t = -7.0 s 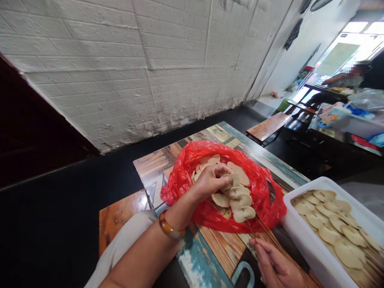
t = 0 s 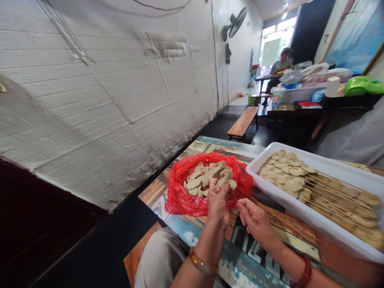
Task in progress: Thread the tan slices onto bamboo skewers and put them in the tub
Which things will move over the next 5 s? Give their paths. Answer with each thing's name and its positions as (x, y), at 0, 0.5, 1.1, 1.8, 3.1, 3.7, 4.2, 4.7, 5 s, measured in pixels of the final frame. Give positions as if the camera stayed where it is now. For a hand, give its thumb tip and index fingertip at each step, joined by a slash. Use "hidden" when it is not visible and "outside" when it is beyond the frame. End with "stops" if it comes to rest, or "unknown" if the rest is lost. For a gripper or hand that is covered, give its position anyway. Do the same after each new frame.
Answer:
bamboo skewer loaded with tan slices: (227, 179) (226, 185) (223, 189) (225, 190) (222, 193) stops
left hand: (229, 184)/(219, 177) (230, 191)/(221, 183) (219, 187)/(214, 178) (223, 186)/(215, 179) (208, 180)/(204, 175) (206, 181)/(205, 179) unknown
right hand: (239, 206)/(236, 211) (238, 210)/(237, 217) (237, 212)/(236, 217) (236, 214)/(235, 218) stops

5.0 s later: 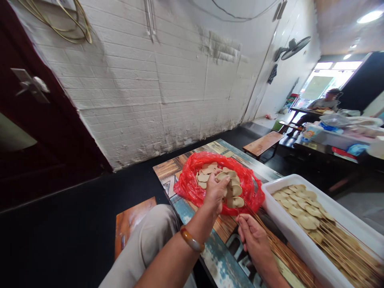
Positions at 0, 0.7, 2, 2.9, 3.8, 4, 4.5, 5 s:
bamboo skewer loaded with tan slices: (235, 194) (234, 194) (237, 194) (229, 190) (310, 206) (305, 207) (303, 205) hidden
left hand: (231, 177)/(221, 171) (226, 174)/(220, 167) (224, 173)/(226, 174) (225, 183)/(223, 179) (226, 202)/(228, 199) (226, 202)/(228, 200) (225, 203)/(227, 201) (225, 205)/(227, 203)
right hand: (239, 218)/(236, 222) (239, 219)/(236, 224) (242, 217)/(239, 221) (240, 211)/(235, 214) (347, 238)/(338, 237) (336, 235)/(328, 235) (328, 235)/(321, 228) (261, 223)/(259, 219)

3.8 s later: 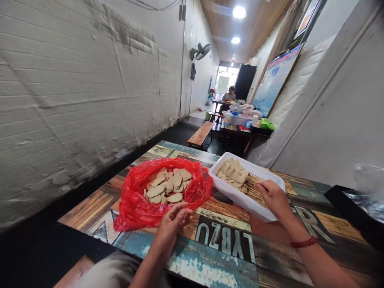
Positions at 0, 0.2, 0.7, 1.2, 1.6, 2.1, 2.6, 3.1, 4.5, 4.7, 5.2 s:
thin bamboo skewer: hidden hidden hidden hidden hidden hidden hidden (216, 179) (225, 211) (209, 205) (196, 219)
left hand: (186, 210)/(187, 205) (185, 210)/(187, 205) (185, 210)/(187, 207) (185, 213)/(187, 209) (184, 214)/(187, 211) (185, 214)/(188, 211) (185, 212)/(188, 210) (185, 214)/(189, 210) (195, 222)/(196, 214) (191, 220)/(193, 214) (184, 202)/(189, 193)
right hand: (257, 185)/(254, 187) (253, 186)/(251, 188) (251, 190)/(247, 186) (217, 206)/(215, 203) (219, 204)/(217, 202) (218, 204)/(213, 201) (216, 200)/(212, 201) (220, 190)/(216, 188) (233, 219)/(232, 217) (219, 216)/(216, 212) (201, 224)/(198, 223)

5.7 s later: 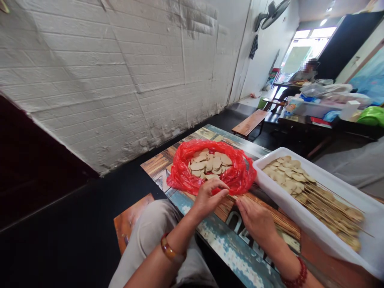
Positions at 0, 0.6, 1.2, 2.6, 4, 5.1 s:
thin bamboo skewer: (234, 198) (229, 201) (232, 194) hidden (230, 180) (229, 181)
left hand: (229, 191)/(230, 192) (223, 197)/(223, 205) (190, 173)/(190, 177) (212, 176)/(211, 176) (222, 164)/(219, 162) (223, 167)/(221, 164)

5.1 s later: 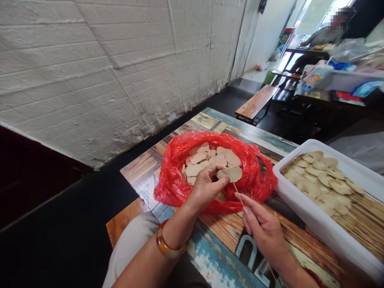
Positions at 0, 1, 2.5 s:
tan oval slice: (230, 174) (234, 184) (230, 182)
left hand: (231, 180)/(228, 173) (227, 183)/(233, 180) (237, 185)/(232, 181)

